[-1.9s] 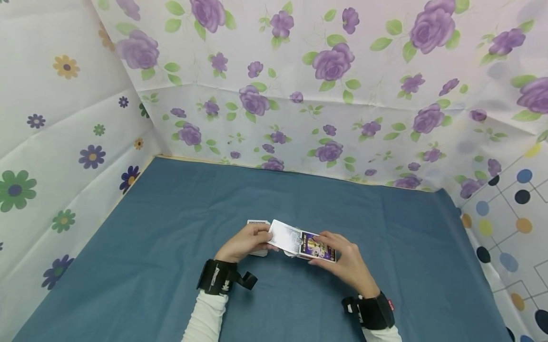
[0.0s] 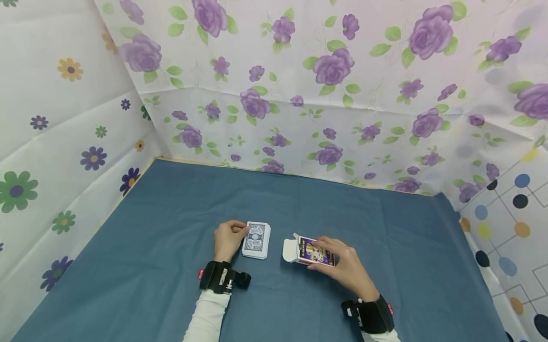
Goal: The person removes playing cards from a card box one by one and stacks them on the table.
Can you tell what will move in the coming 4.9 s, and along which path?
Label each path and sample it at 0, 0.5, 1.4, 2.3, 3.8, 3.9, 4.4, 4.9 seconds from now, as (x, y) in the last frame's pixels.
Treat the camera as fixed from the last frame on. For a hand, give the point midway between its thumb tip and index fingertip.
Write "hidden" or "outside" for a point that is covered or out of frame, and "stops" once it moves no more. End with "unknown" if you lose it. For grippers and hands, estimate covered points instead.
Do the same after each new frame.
blue-backed playing card: hidden hidden hidden (288, 241) (251, 235) (251, 237) stops
left hand: (245, 226) (256, 224) (291, 254) (274, 240) (239, 220) (241, 221) (244, 220) (245, 222)

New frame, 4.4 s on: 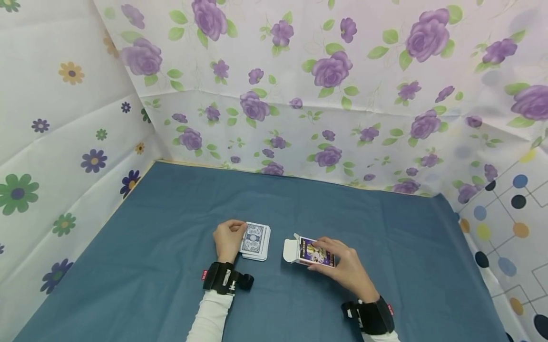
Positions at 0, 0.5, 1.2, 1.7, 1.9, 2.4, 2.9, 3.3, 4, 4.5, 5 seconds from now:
blue-backed playing card: hidden hidden hidden hidden hidden (294, 247) (289, 245) (278, 236) (258, 234) (252, 237) (255, 239)
left hand: (244, 222) (245, 224) (293, 250) (291, 254) (290, 256) (290, 254) (281, 246) (267, 234) (248, 224) stops

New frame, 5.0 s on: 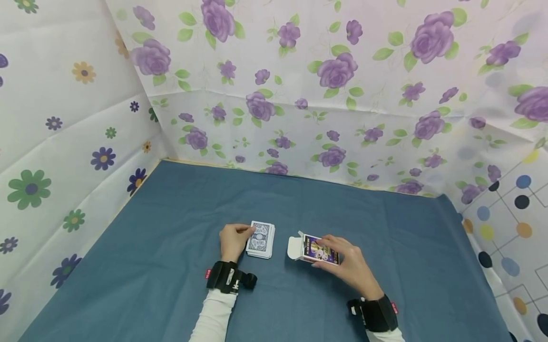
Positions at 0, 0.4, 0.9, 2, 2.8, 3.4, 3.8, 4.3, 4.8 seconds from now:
blue-backed playing card: hidden hidden hidden (294, 244) (274, 237) (260, 241) (257, 236) (260, 238) (261, 239)
left hand: (250, 225) (250, 225) (294, 245) (283, 249) (260, 228) (250, 224) (246, 220) (249, 223) (251, 224)

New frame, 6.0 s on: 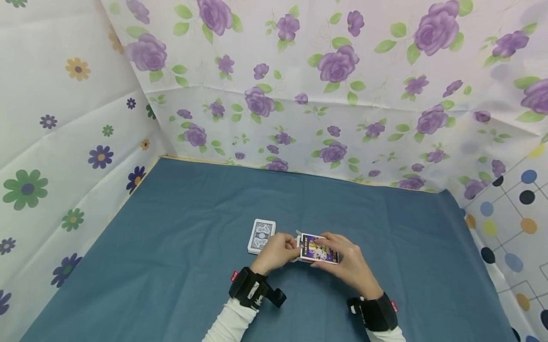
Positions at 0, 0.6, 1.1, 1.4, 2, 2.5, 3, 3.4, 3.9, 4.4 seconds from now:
blue-backed playing card: hidden (294, 242) (285, 233) (275, 233) (261, 231) (259, 237) (262, 237) stops
left hand: (295, 250) (286, 241) (271, 227) (263, 220) (246, 219) (248, 221) (251, 223) (252, 223) (281, 229) (292, 241)

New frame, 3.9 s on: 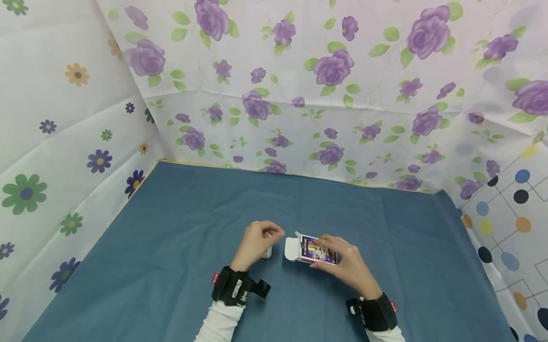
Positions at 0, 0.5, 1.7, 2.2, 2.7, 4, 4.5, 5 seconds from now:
blue-backed playing card: hidden hidden (293, 246) (289, 244) (285, 240) (251, 240) (258, 238) (260, 239)
left hand: (279, 231) (291, 243) (289, 252) (283, 246) (274, 239) (245, 223) (248, 222) (249, 223)

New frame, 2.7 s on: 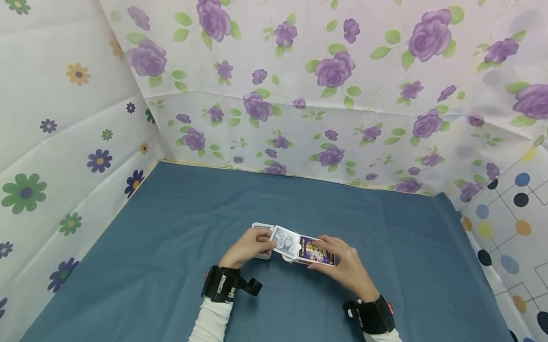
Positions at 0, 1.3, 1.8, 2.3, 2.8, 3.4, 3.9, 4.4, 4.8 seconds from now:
blue-backed playing card: (285, 241) (252, 241) (258, 239) (260, 240) (261, 230) (261, 230) (261, 230) (261, 230) hidden
blue-backed playing card: hidden hidden hidden hidden hidden (294, 247) (293, 247) (288, 243) (282, 238)
left hand: (274, 240) (245, 224) (248, 223) (249, 224) (281, 237) (289, 254) (287, 250) (277, 242) (266, 234)

